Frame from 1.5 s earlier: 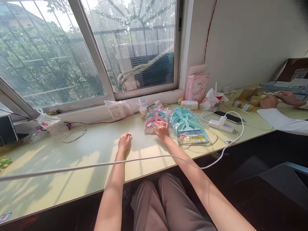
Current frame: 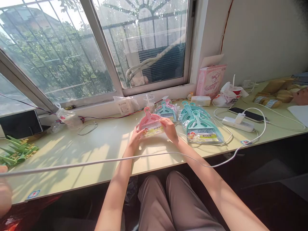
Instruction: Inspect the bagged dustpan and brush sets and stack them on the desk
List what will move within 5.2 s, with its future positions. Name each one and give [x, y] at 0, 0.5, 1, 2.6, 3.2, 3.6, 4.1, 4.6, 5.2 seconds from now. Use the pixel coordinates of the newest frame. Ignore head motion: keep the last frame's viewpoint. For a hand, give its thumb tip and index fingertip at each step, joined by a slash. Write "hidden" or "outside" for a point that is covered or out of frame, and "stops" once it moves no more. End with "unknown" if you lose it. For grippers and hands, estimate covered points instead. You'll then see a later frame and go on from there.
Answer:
pink dustpan: [150, 123] [145, 121] [146, 121] hidden [155, 122] [155, 123] [153, 124] [151, 126] [140, 126]
pink hand brush: [150, 124] [146, 123] [147, 122] hidden [156, 124] [155, 124] [153, 126] [153, 128] [154, 130]
clear plastic bag: [150, 125] [146, 124] [146, 123] [116, 128] stops
left hand: [145, 129]/[142, 124] [143, 130]/[138, 124] [140, 125]/[143, 122] unknown
right hand: [162, 122]/[158, 122] [155, 131]/[155, 133] [155, 126]/[157, 122] [154, 130]/[152, 125] [153, 130]/[154, 122] [153, 130]/[152, 126] [151, 130]/[151, 129] [151, 131]/[149, 130] [151, 132]/[150, 132]

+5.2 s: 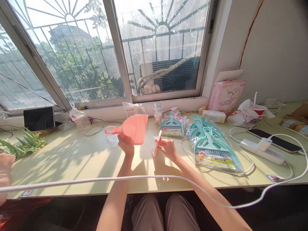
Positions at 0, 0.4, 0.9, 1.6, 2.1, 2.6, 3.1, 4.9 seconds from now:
pink dustpan: [144, 135] [137, 134] [136, 136] [134, 138] [158, 150] [161, 150] [161, 150] [141, 133]
pink hand brush: [157, 143] [159, 139] [163, 152] [161, 151] [158, 149] [161, 149] [161, 149] [142, 133]
right hand: [154, 145]/[153, 144] [163, 136]/[160, 137] [162, 142]/[164, 144] [162, 139]/[161, 139] [163, 138]/[164, 132] [162, 138]/[162, 136] [162, 138]/[161, 135] [167, 153]/[164, 146]

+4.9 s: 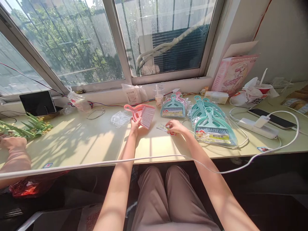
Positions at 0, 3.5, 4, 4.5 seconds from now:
pink dustpan: [143, 115] [155, 118] [159, 116] [160, 116]
pink hand brush: [144, 115] [155, 118] [159, 116] [160, 116]
yellow label card: [164, 128] [161, 123] [165, 120] [165, 120]
left hand: [143, 117]/[138, 114] [158, 124]/[156, 116] [140, 119]/[138, 114] unknown
right hand: [168, 132]/[165, 126] [160, 123]/[160, 119] [163, 121]/[164, 117] [165, 120]/[167, 115]

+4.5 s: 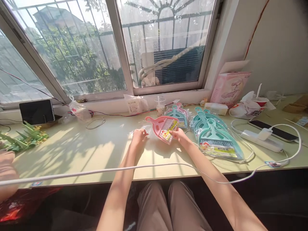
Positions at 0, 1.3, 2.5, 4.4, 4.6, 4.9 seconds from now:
pink dustpan: [163, 127] [170, 125] [160, 133] [165, 122] stops
pink hand brush: [163, 127] [170, 125] [160, 133] [165, 122] stops
clear plastic bag: hidden [135, 134] [137, 126] [164, 124] stops
yellow label card: [168, 132] [175, 128] [166, 135] [171, 128] stops
right hand: [169, 132]/[170, 126] [173, 130]/[176, 125] [165, 135]/[166, 131] unknown

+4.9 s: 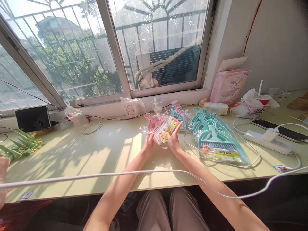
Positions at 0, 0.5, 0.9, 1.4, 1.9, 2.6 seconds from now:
pink dustpan: [161, 127] [159, 126] [157, 126] [155, 125] [158, 125] [160, 123]
yellow label card: [169, 131] [165, 129] [162, 131] [161, 131] [162, 131] [165, 130]
left hand: [156, 131]/[157, 130] [154, 131]/[156, 130] [154, 131]/[154, 130] [158, 134]/[156, 130] [162, 138]/[159, 128] [162, 137]/[159, 130]
right hand: [166, 130]/[177, 120] [166, 132]/[164, 130] [158, 137]/[159, 130] [159, 136]/[159, 130] [162, 134]/[161, 131] [167, 132]/[164, 129]

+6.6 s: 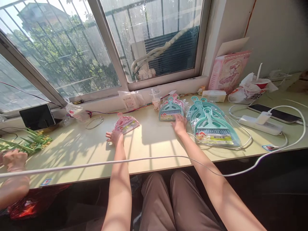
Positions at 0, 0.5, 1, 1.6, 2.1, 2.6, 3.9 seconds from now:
pink dustpan: [133, 124] [120, 127] stops
pink hand brush: [133, 124] [120, 128] stops
clear plastic bag: [133, 125] [120, 129] stops
yellow label card: [135, 128] [121, 132] stops
teal dustpan and brush set: [171, 110] [169, 112] [147, 117] [152, 114] [148, 116] [146, 124] [130, 118]
clear plastic bag: [171, 112] [169, 113] [147, 118] [153, 115] [149, 117] [148, 125] [108, 127]
yellow label card: [169, 117] [165, 119] [143, 126] [149, 123] [147, 126] [146, 131] [162, 121]
right hand: [173, 121]/[173, 116] [171, 122]/[169, 122] [155, 130]/[154, 130] [159, 123]/[159, 122] [155, 128]/[153, 124] [153, 128]/[155, 130] [169, 122]/[168, 122]

